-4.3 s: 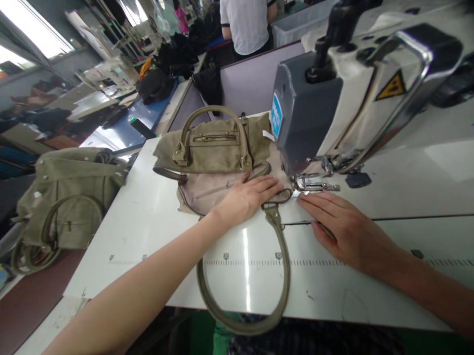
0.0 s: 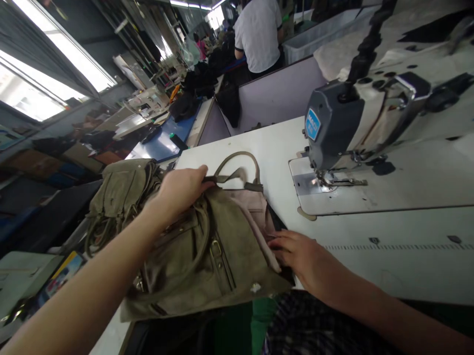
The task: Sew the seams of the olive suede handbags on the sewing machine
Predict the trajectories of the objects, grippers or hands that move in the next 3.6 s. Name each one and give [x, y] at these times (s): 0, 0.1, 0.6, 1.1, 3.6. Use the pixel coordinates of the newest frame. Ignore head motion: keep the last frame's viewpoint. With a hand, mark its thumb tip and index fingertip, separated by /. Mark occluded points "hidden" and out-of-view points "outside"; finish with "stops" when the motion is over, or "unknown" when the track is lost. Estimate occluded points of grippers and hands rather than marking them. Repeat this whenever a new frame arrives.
olive suede handbag with beige lining: [206, 254] [220, 252] [229, 254] [241, 258] [265, 220]
left hand: [221, 189]/[214, 185] [230, 194]/[232, 183] [283, 197]/[278, 190] [291, 198]/[285, 195] [313, 176]/[309, 169]
right hand: [287, 258]/[267, 258] [285, 255]/[268, 257] [295, 242]/[278, 242] [296, 241]/[279, 240] [337, 242]/[315, 237]

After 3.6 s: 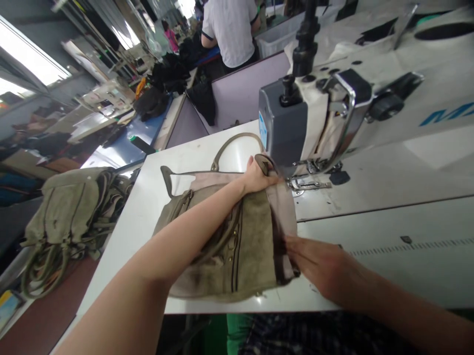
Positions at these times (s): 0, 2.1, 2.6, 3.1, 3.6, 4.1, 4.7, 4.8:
olive suede handbag with beige lining: [230, 235] [213, 255] [234, 232] [230, 242] [232, 234] [238, 231] stops
right hand: [300, 257]/[280, 250] [314, 273]/[278, 263] [306, 290]/[280, 283] [307, 278]/[288, 268] [291, 289]/[279, 295] [304, 291]/[289, 297] [308, 292]/[286, 286] [309, 291]/[285, 285]

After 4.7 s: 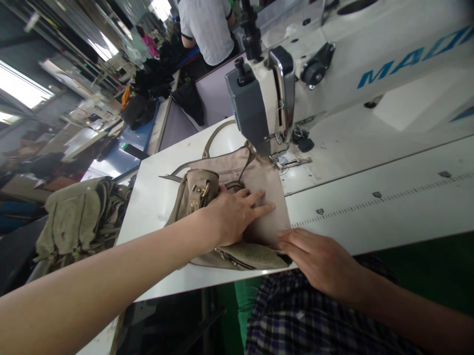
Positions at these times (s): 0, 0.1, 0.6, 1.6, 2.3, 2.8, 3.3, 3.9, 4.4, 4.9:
olive suede handbag with beige lining: [228, 209] [228, 209] [227, 209] [231, 203] [207, 216] [234, 245] [234, 244] [231, 244] [232, 246] [232, 242]
left hand: [242, 234]/[274, 205] [242, 236]/[274, 209] [241, 237]/[277, 210] [263, 214]/[284, 196] unknown
right hand: [293, 248]/[276, 249] [294, 247]/[275, 248] [297, 254]/[276, 254] [302, 219]/[286, 227] [289, 190]/[274, 197] [292, 238]/[275, 239] [304, 236]/[282, 243] [307, 244]/[284, 248] [304, 202]/[285, 194] [292, 200]/[276, 186]

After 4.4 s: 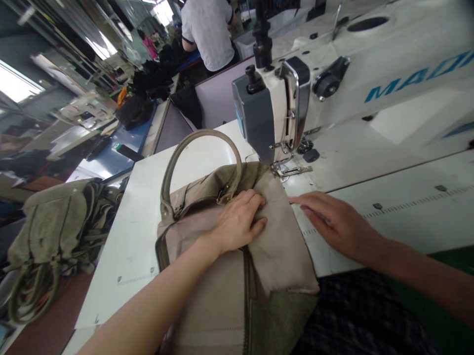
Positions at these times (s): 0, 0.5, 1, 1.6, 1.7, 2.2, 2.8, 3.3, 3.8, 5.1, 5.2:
olive suede handbag with beige lining: [231, 258] [232, 254] [231, 249] [232, 251] [234, 251] [237, 241] [228, 221] [226, 224] [226, 226] [217, 187] [218, 187]
left hand: [265, 219]/[264, 209] [246, 217]/[262, 202] [247, 220]/[277, 199] [248, 220]/[277, 201] [249, 221]/[277, 202] [257, 211]/[276, 191] [244, 182]/[265, 168] [301, 329]/[292, 261] [274, 300]/[292, 250] [256, 224]/[273, 196] [258, 210]/[271, 203]
right hand: [306, 213]/[287, 204] [295, 210]/[278, 195] [285, 214]/[273, 212] [294, 234]/[276, 227] [296, 232]/[276, 227] [300, 212]/[280, 214] [296, 207]/[281, 212] [306, 234]/[292, 236] [314, 246]/[296, 249] [288, 204]/[280, 207] [287, 202]/[280, 206]

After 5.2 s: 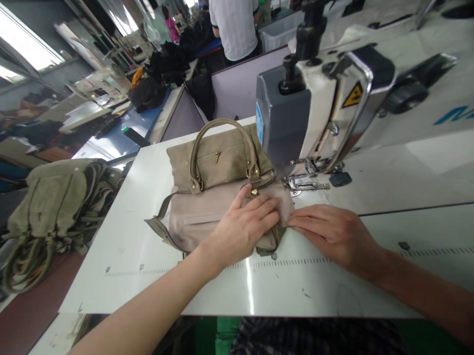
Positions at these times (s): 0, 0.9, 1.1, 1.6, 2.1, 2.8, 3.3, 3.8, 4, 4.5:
olive suede handbag with beige lining: [222, 192] [222, 197] [221, 193] [219, 173] [219, 162] [126, 298] [167, 264] [123, 312] [103, 354] [109, 338]
left hand: [262, 225]/[278, 219] [280, 239]/[295, 230] [278, 232]/[293, 225] [269, 201]/[283, 199] [233, 190]/[255, 171] [196, 195]/[191, 214] [225, 233]/[216, 219] [53, 249]/[50, 260] outside unknown
right hand: [299, 224]/[289, 225] [324, 240]/[294, 232] [320, 229]/[292, 225] [308, 211]/[287, 198] [312, 213]/[292, 201] [246, 227]/[228, 206] [264, 283]/[236, 264] [240, 230]/[218, 222] [193, 233]/[192, 232] [169, 170]/[145, 166]

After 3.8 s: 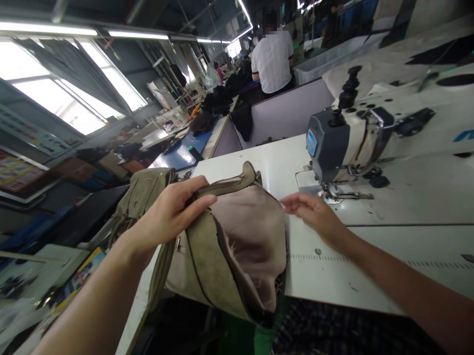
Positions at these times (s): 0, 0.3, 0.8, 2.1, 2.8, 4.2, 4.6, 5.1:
olive suede handbag with beige lining: [226, 247] [216, 267] [204, 273] [255, 257] [267, 260] [268, 265] [269, 236] [267, 233]
left hand: [215, 197]/[205, 205] [173, 221]/[176, 220] unknown
right hand: [291, 218]/[273, 211] [254, 217]/[251, 218] [240, 172]/[227, 169] [357, 269]/[335, 256] [348, 262]/[329, 254] [346, 298]/[319, 287] [349, 258]/[319, 250] [345, 255]/[319, 244]

